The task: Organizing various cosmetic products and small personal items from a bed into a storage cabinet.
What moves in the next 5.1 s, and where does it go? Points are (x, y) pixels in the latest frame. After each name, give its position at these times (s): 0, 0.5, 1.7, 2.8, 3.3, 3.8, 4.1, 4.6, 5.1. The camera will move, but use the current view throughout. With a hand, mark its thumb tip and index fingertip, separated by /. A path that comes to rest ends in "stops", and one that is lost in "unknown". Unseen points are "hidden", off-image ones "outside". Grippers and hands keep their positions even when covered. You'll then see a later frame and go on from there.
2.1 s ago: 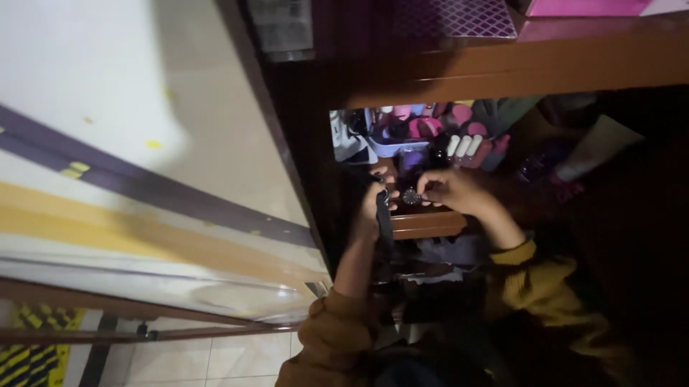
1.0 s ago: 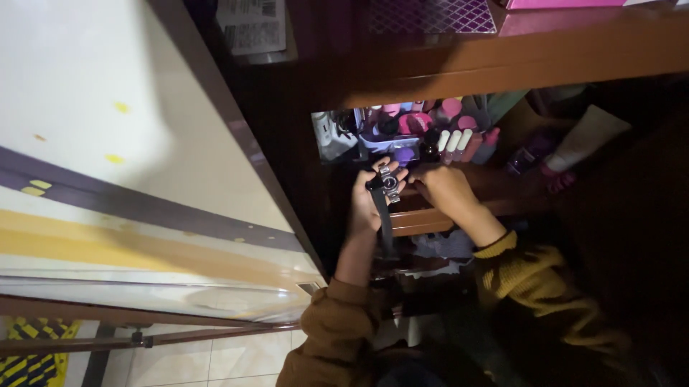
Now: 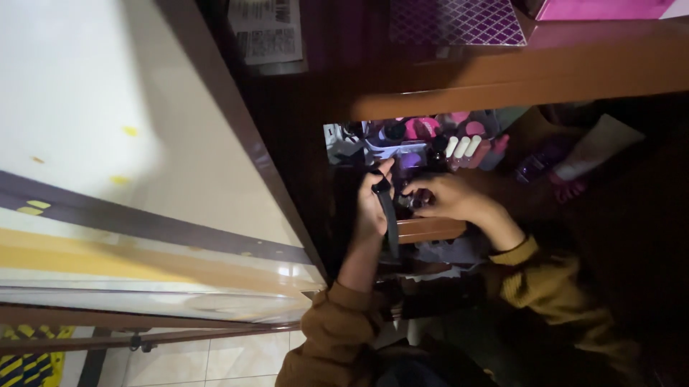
left hand: (376, 175)/(392, 161) (377, 175)/(395, 155) (382, 197)/(377, 193) (395, 209)/(391, 194) (395, 213)/(392, 201) outside/(347, 283) outside outside outside
right hand: (419, 216)/(408, 191) (412, 208)/(406, 198) (429, 205)/(423, 203) (424, 201)/(418, 190) (420, 208)/(415, 193) outside/(338, 340) outside outside outside

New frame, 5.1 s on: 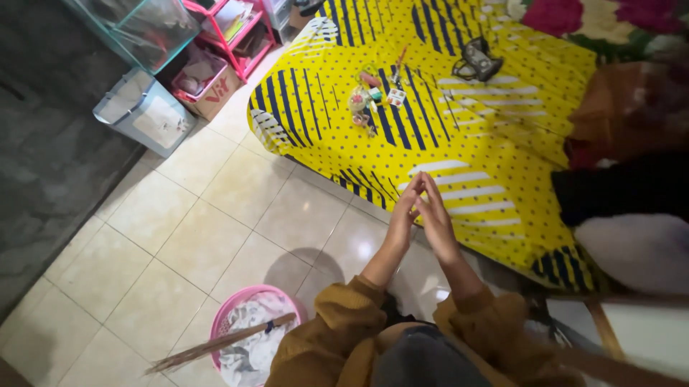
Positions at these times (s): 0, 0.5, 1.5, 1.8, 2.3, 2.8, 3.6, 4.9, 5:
silver watch with pink dial: (396, 75) (396, 75) (398, 79) (399, 79) (397, 66) (369, 68) (356, 61) (319, 51) (330, 55)
thin pink cosmetic pencil: (402, 56) (402, 56) (402, 56) (402, 56) (402, 56) (402, 56) (377, 47) (329, 59) (335, 67)
yellow and white razor: hidden hidden (380, 104) (380, 104) (380, 104) (380, 104) (380, 104) (360, 75) (374, 87)
left hand: (411, 192)/(419, 176) (402, 107)/(406, 102) (396, 91)/(395, 87) (395, 96)/(394, 90) (392, 76)/(404, 78) (369, 75)/(373, 73) (361, 64)/(360, 64) (330, 57)/(335, 64) (339, 64)/(343, 71)
right hand: (418, 198)/(425, 174) (406, 104)/(406, 98) (398, 82)/(404, 83) (398, 86)/(402, 88) (400, 69)/(400, 66) (406, 63)/(407, 63) (385, 58)/(383, 59) (356, 59)/(355, 60) (370, 77)/(370, 76)

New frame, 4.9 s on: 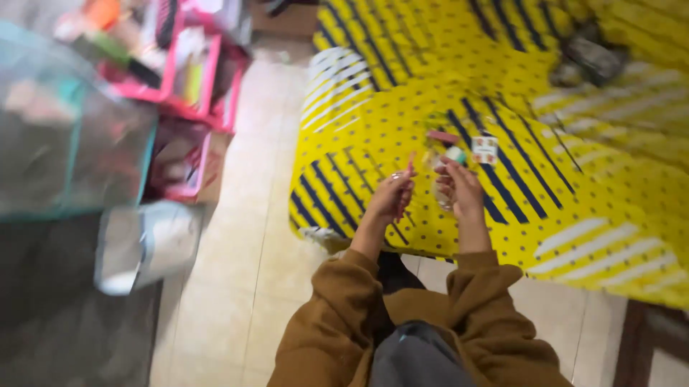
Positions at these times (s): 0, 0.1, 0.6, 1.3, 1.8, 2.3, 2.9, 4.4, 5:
silver watch with pink dial: (395, 177) (403, 169) (405, 148) (407, 124) hidden hidden hidden hidden hidden
thin pink cosmetic pencil: (408, 177) (413, 175) (432, 149) (415, 128) (443, 100) (475, 75) outside outside outside
pink lip gloss tube: (442, 138) (442, 138) (442, 138) (485, 116) (497, 113) (498, 115) outside outside outside
green looped band: (437, 120) (437, 120) (437, 120) (464, 93) (471, 113) (482, 106) outside outside outside
yellow and white razor: (441, 161) (458, 163) (470, 157) (481, 161) (481, 161) hidden hidden hidden hidden
left hand: (406, 172)/(413, 174) (416, 167)/(422, 171) (434, 156)/(428, 162) (422, 125)/(420, 125) (456, 113)/(444, 110) (486, 94)/(476, 93) outside/(688, 330) outside outside
right hand: (447, 164)/(440, 157) (466, 172)/(461, 165) (478, 160)/(479, 156) (478, 124)/(484, 119) (483, 122)/(490, 124) (477, 123)/(475, 119) outside outside outside

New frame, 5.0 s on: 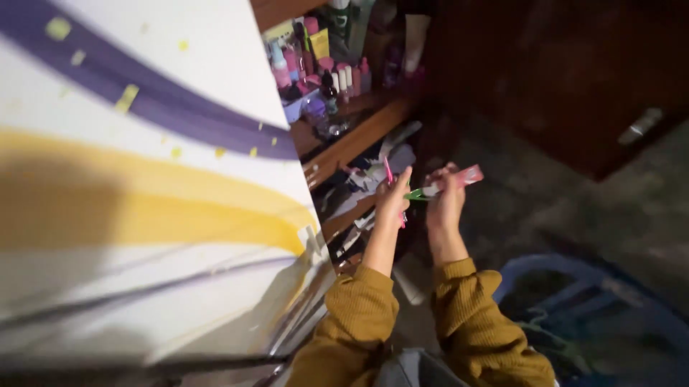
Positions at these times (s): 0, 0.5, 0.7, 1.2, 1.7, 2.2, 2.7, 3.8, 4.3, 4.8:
silver watch with pink dial: hidden hidden hidden (399, 113) (399, 113) (397, 105) (393, 107) (391, 82) (393, 80) (384, 74)
thin pink cosmetic pencil: (393, 185) (381, 116) (377, 91) (399, 26) hidden hidden hidden hidden hidden hidden
pink lip gloss tube: (464, 177) (379, 77) (380, 91) (395, 97) (395, 97) (392, 91) (379, 74) hidden hidden hidden
green looped band: (418, 195) (411, 144) (409, 125) (403, 82) (406, 80) (407, 75) hidden (399, 70) (403, 58) (398, 66)
left hand: (409, 172)/(399, 183) (394, 79)/(391, 78) (388, 81)/(390, 82) (390, 79)/(395, 77) (389, 80)/(394, 79) (386, 72)/(393, 72) (373, 73)/(376, 76) (374, 61)/(392, 65) (382, 69)/(396, 72) (400, 61)/(391, 59)
right hand: (444, 172)/(448, 167) (401, 82)/(394, 77) (402, 64)/(391, 64) outside outside (403, 6)/(407, 1) (391, 69)/(383, 34) (412, 21)/(409, 8) (399, 60)/(395, 49) (401, 41)/(397, 39)

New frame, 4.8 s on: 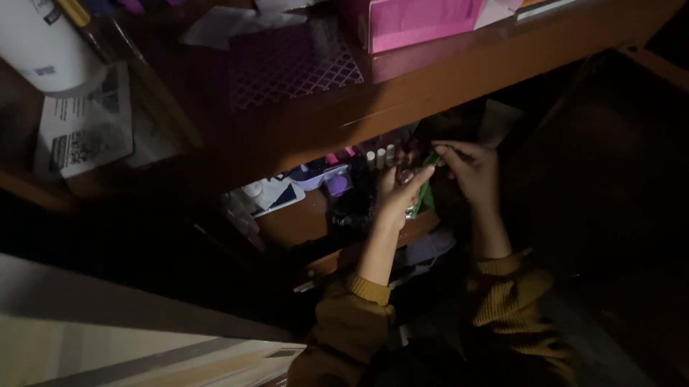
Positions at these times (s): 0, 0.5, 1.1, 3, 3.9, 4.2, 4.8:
silver watch with pink dial: (407, 180) (395, 157) (413, 135) hidden (376, 173) (325, 193) (322, 239)
green looped band: (428, 175) (422, 160) (443, 127) hidden hidden hidden hidden
left hand: (431, 172)/(423, 161) (418, 146)/(418, 139) (438, 119)/(427, 108) (404, 99)/(405, 103) (356, 145)/(362, 137) (317, 193)/(315, 183) (332, 244)/(322, 228)
right hand: (440, 147)/(438, 140) (424, 159)/(423, 148) (445, 133)/(443, 119) outside (380, 169)/(377, 145) (347, 207)/(336, 192) (346, 244)/(338, 238)

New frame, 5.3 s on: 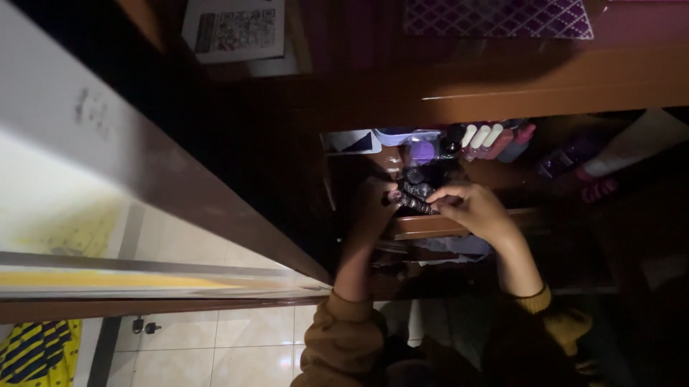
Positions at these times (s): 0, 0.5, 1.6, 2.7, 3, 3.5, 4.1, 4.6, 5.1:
silver watch with pink dial: (396, 197) (390, 166) (386, 156) (389, 158) (389, 158) hidden hidden hidden hidden
left hand: (396, 204)/(393, 187) (389, 165)/(397, 154) (391, 165)/(381, 149) (404, 192)/(396, 188) (415, 185)/(405, 166) outside outside outside outside
right hand: (436, 205)/(427, 199) (408, 194)/(399, 185) (442, 192)/(428, 180) (427, 197)/(421, 186) (430, 196)/(426, 180) outside/(222, 351) outside outside outside

